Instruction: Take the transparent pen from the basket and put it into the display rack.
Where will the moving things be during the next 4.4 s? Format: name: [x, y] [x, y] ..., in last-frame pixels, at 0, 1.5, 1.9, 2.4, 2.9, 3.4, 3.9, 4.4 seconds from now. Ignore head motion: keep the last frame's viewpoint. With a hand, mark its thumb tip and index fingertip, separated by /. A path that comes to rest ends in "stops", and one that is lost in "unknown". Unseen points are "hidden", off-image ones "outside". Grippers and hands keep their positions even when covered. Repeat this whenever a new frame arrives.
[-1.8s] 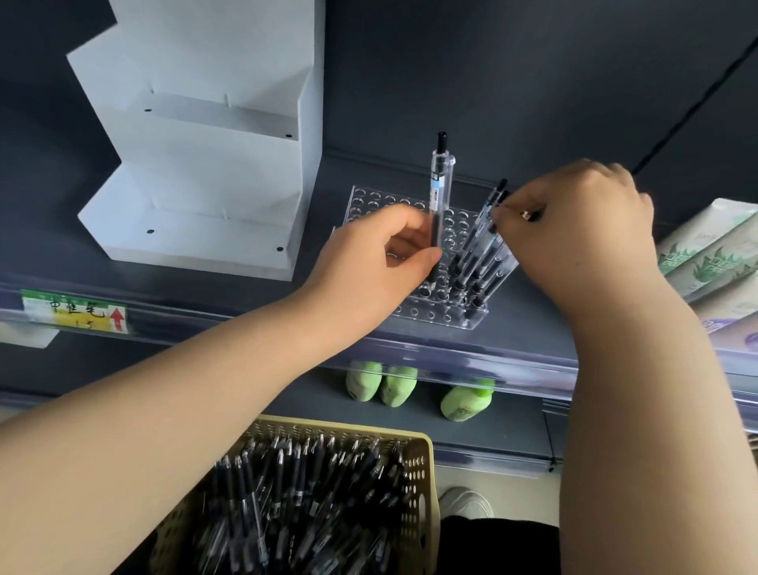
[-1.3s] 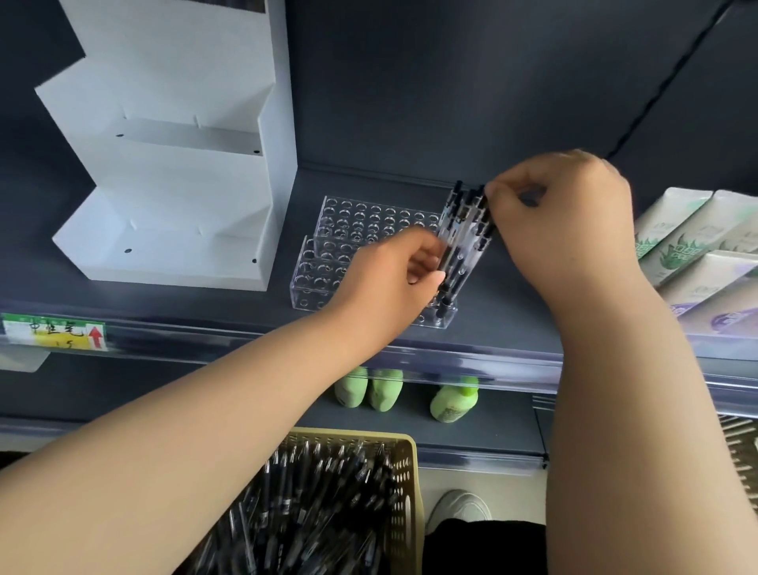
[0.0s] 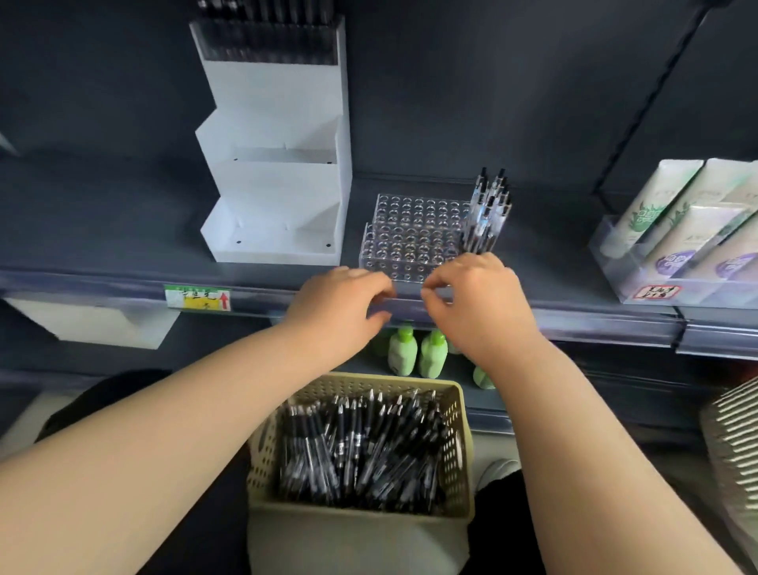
transparent pen with black grip: hidden hidden hidden [337, 415] [362, 352] [425, 174] [415, 173] [424, 169]
transparent pen with black grip: hidden hidden hidden [365, 407] [404, 309] [463, 137] [462, 179] [458, 192]
left hand: [391, 308]/[395, 288] [341, 425]/[353, 419] [317, 423]/[333, 420] [319, 438]/[334, 434] [354, 354]/[366, 335] [426, 198]/[425, 180] [420, 187]/[417, 173] [429, 184]/[426, 170]
right hand: [426, 283]/[426, 282] [374, 436]/[364, 422] [385, 444]/[366, 422] [373, 419]/[365, 403] [390, 319]/[401, 314] [468, 118]/[480, 103] [468, 151]/[472, 138] [466, 157]/[468, 155]

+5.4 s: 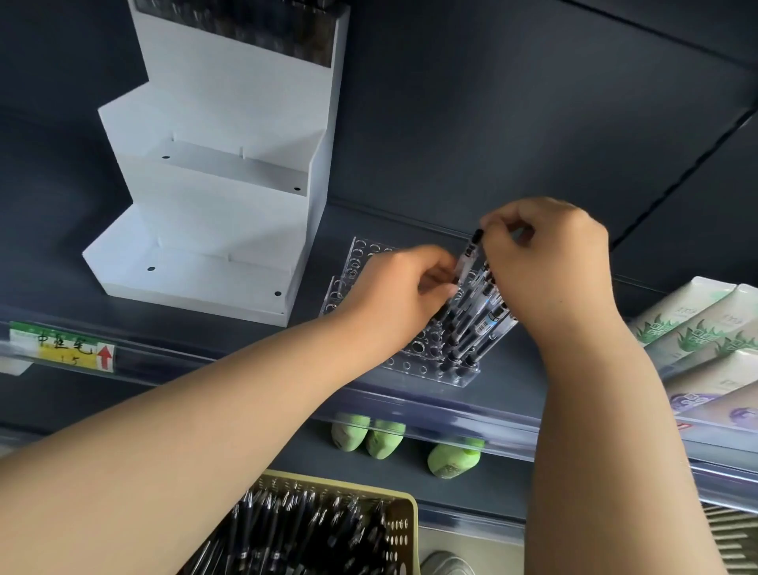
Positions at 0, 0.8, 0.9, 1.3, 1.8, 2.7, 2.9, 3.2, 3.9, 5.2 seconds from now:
transparent pen with black grip: hidden hidden hidden hidden hidden [222, 519] [237, 464] [231, 444] [335, 367] [417, 283]
transparent pen with black grip: hidden hidden hidden hidden hidden hidden hidden [297, 559] [398, 401] [466, 292]
left hand: [453, 286]/[460, 276] [443, 309]/[447, 292] [431, 309]/[439, 287] [334, 376]/[358, 352] outside/[221, 546] [213, 515]/[238, 503] [223, 483]/[234, 469] [231, 450]/[236, 429] [341, 389]/[343, 364] [428, 303]/[428, 286]
right hand: [496, 219]/[481, 225] [493, 237]/[483, 252] [487, 243]/[476, 251] [373, 395]/[377, 374] outside/[350, 555] outside/[304, 546] outside/[310, 554] [316, 568]/[306, 538] [396, 391]/[399, 397] [467, 277]/[475, 253]

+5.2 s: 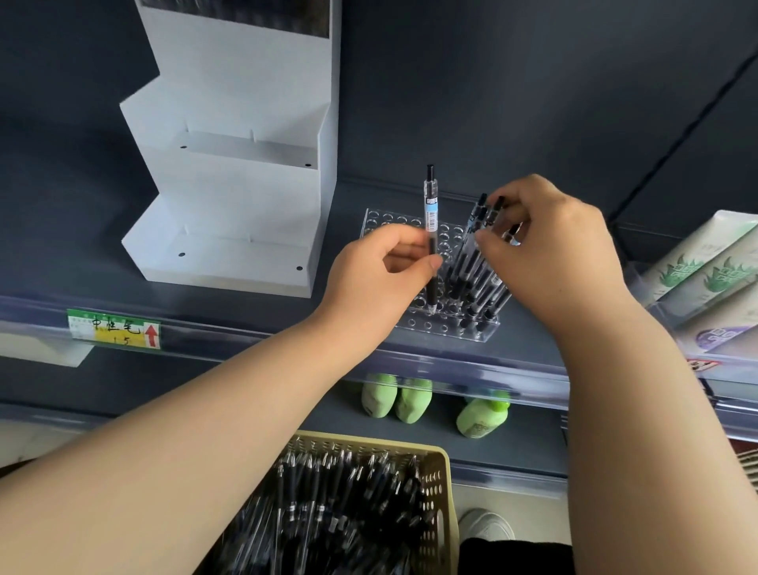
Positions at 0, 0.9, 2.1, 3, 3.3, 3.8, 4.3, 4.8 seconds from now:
transparent pen with black grip: [431, 237] [442, 239] [481, 264] hidden hidden hidden hidden hidden
transparent pen with black grip: hidden hidden hidden hidden hidden hidden [302, 492] [345, 410]
transparent pen with black grip: hidden hidden hidden hidden hidden hidden [352, 496] [403, 401]
left hand: [444, 257]/[442, 238] [452, 258]/[451, 239] [469, 294]/[462, 285] [287, 478]/[307, 444] [242, 523]/[275, 490] [252, 542]/[293, 524] [292, 489]/[310, 469] [353, 411]/[355, 385]
right hand: [480, 228]/[486, 204] [487, 211]/[485, 207] [514, 211]/[503, 211] [346, 491]/[343, 472] [387, 547]/[381, 528] [378, 556]/[363, 512] [375, 507]/[377, 485] [391, 402]/[402, 406]

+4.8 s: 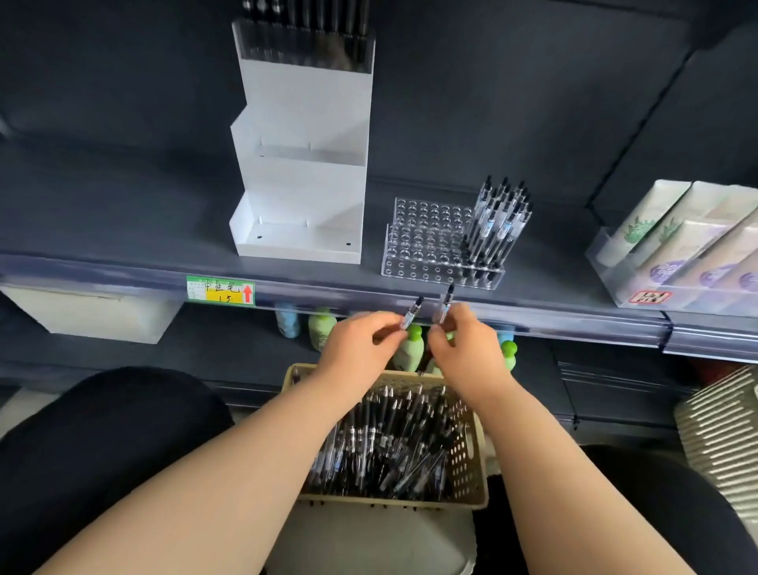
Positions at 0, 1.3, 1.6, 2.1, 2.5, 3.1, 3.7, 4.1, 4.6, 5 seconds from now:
transparent pen with black grip: [403, 324] [443, 190] [448, 190] [467, 189] [469, 211] stops
transparent pen with black grip: [439, 322] [469, 188] [468, 204] hidden hidden hidden hidden hidden hidden hidden
left hand: [404, 331]/[404, 315] [448, 189]/[447, 180] [452, 190]/[454, 180] [468, 191]/[467, 181] [468, 219]/[464, 214] [465, 227]/[462, 218] [426, 233]/[437, 221] [381, 344]/[394, 332] [315, 440]/[350, 425] [333, 449]/[365, 439]
right hand: [431, 324]/[439, 326] [471, 155]/[473, 158] [476, 167]/[469, 166] [482, 157]/[476, 160] [492, 160]/[483, 163] [484, 166]/[475, 169] [477, 195]/[471, 193] [419, 375]/[409, 363] [442, 452]/[420, 436] [426, 454]/[402, 426]

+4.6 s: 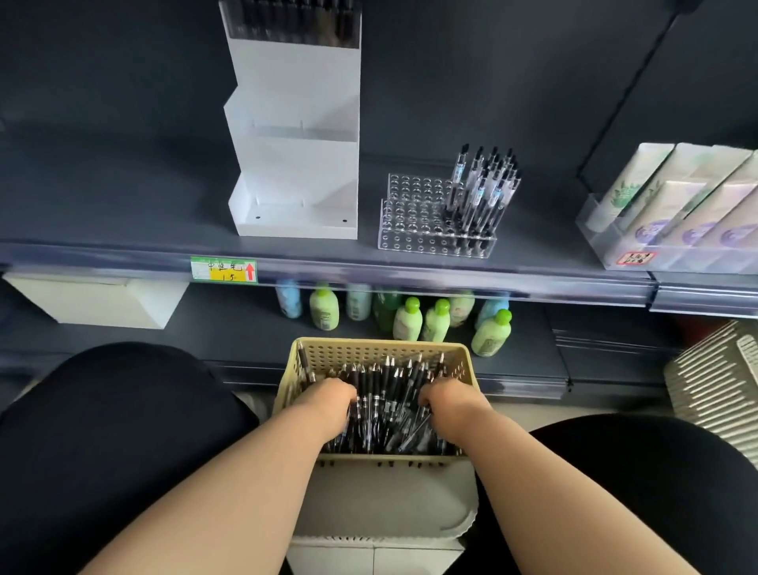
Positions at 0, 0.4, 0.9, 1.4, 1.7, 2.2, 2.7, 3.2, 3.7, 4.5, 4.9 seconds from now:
transparent pen with black grip: hidden hidden hidden [388, 408] [404, 368] [428, 179] [440, 164] [443, 171] [446, 171] [450, 177] [458, 179]
transparent pen with black grip: hidden hidden hidden [407, 378] [430, 346] [493, 160] [487, 132] [474, 160] [468, 170] hidden hidden
left hand: [323, 407]/[355, 393] [340, 415]/[371, 405] [353, 411]/[380, 400] [370, 420]/[383, 419] [398, 373]/[404, 360] [432, 170]/[429, 163] [442, 152]/[442, 136] [448, 159]/[442, 144] [453, 161]/[449, 146] [460, 164]/[452, 143] [468, 168]/[463, 144]
right hand: [443, 412]/[422, 400] [429, 415]/[405, 392] [424, 409]/[407, 384] [414, 385]/[410, 375] [413, 358]/[413, 353] [470, 163]/[485, 160] [485, 123]/[501, 109] [477, 131]/[481, 131] [469, 139]/[470, 134] [465, 156]/[461, 153] [466, 150]/[465, 146]

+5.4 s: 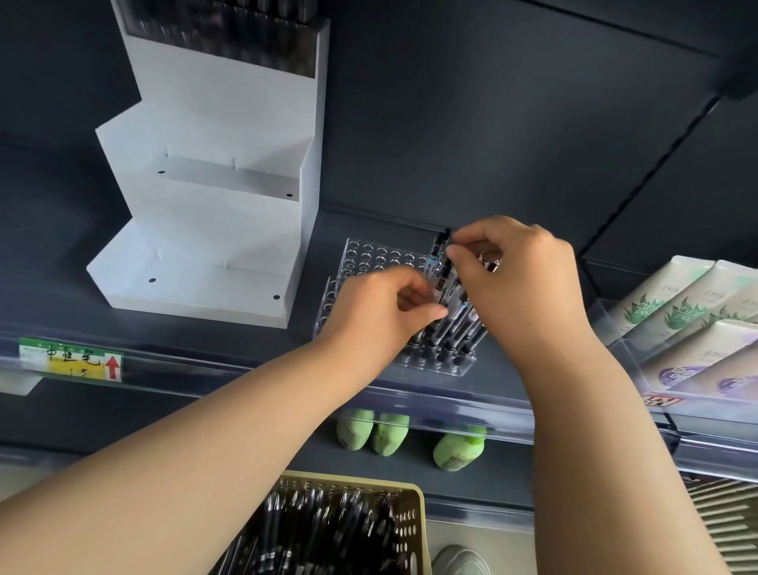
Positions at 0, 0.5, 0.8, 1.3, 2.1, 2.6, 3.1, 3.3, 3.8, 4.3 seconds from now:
transparent pen with black grip: hidden hidden hidden hidden hidden [259, 554] [326, 329] [365, 231] [371, 231] [363, 236]
transparent pen with black grip: hidden hidden hidden hidden [327, 528] [360, 510] [423, 319] [479, 200] [422, 233] [417, 247]
left hand: [450, 311]/[440, 301] [352, 358]/[369, 342] [258, 512]/[284, 511] outside [197, 569]/[228, 559] [259, 552]/[279, 536] [331, 324]/[334, 306] [370, 221]/[370, 196] [378, 227]/[378, 211] [373, 231]/[373, 215]
right hand: [453, 243]/[448, 238] [384, 399]/[373, 380] [351, 545]/[343, 527] outside/[336, 560] [344, 541]/[347, 513] [342, 516]/[353, 510] [436, 298]/[468, 283] [535, 164]/[521, 163] [440, 194]/[437, 185] [434, 207]/[433, 196]

